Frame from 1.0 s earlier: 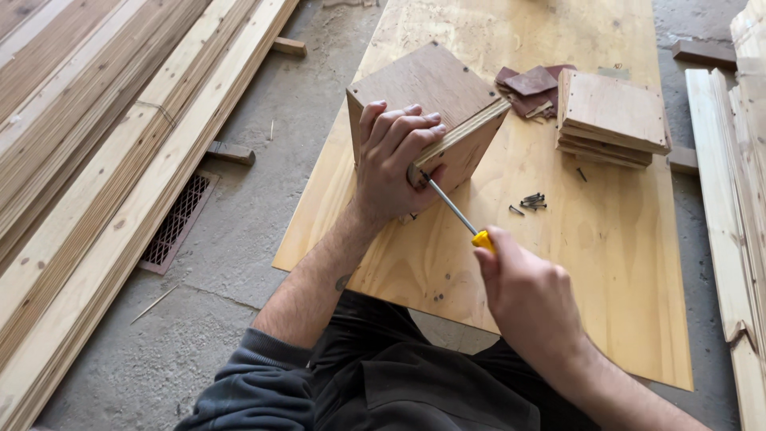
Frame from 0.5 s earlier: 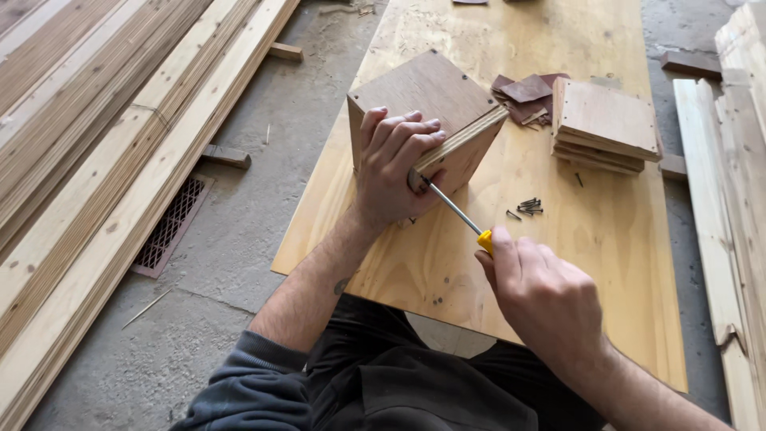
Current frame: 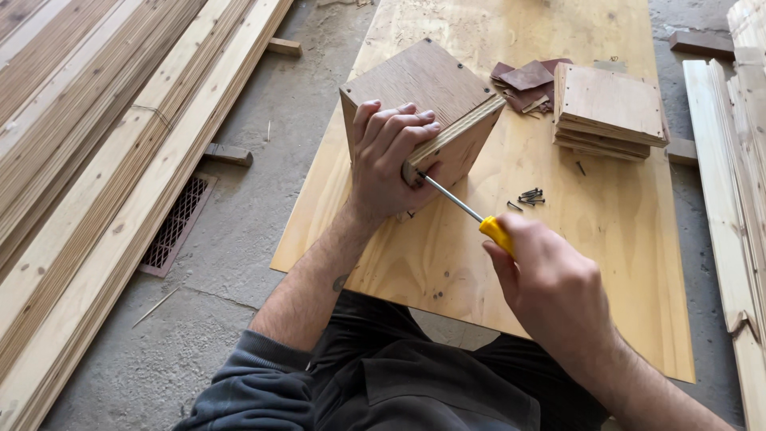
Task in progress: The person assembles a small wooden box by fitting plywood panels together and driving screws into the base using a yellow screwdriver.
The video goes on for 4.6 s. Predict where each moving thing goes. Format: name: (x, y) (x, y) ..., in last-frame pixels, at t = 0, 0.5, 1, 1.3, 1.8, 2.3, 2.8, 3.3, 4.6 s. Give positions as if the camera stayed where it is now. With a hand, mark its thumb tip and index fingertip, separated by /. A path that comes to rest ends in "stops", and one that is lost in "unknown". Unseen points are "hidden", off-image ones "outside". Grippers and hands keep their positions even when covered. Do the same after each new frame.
yellow-handled screwdriver: (487, 225) (481, 231) (471, 235) (476, 231) (482, 224) (480, 226) (471, 232) (472, 229) (483, 232)
right hand: (492, 246)/(502, 224) (485, 258)/(489, 237) (486, 232)/(460, 245) (472, 250)/(486, 216) (496, 257)/(496, 233) (485, 251)/(481, 231) (487, 227)/(464, 250) (476, 234)/(467, 257) (471, 249)/(474, 233)

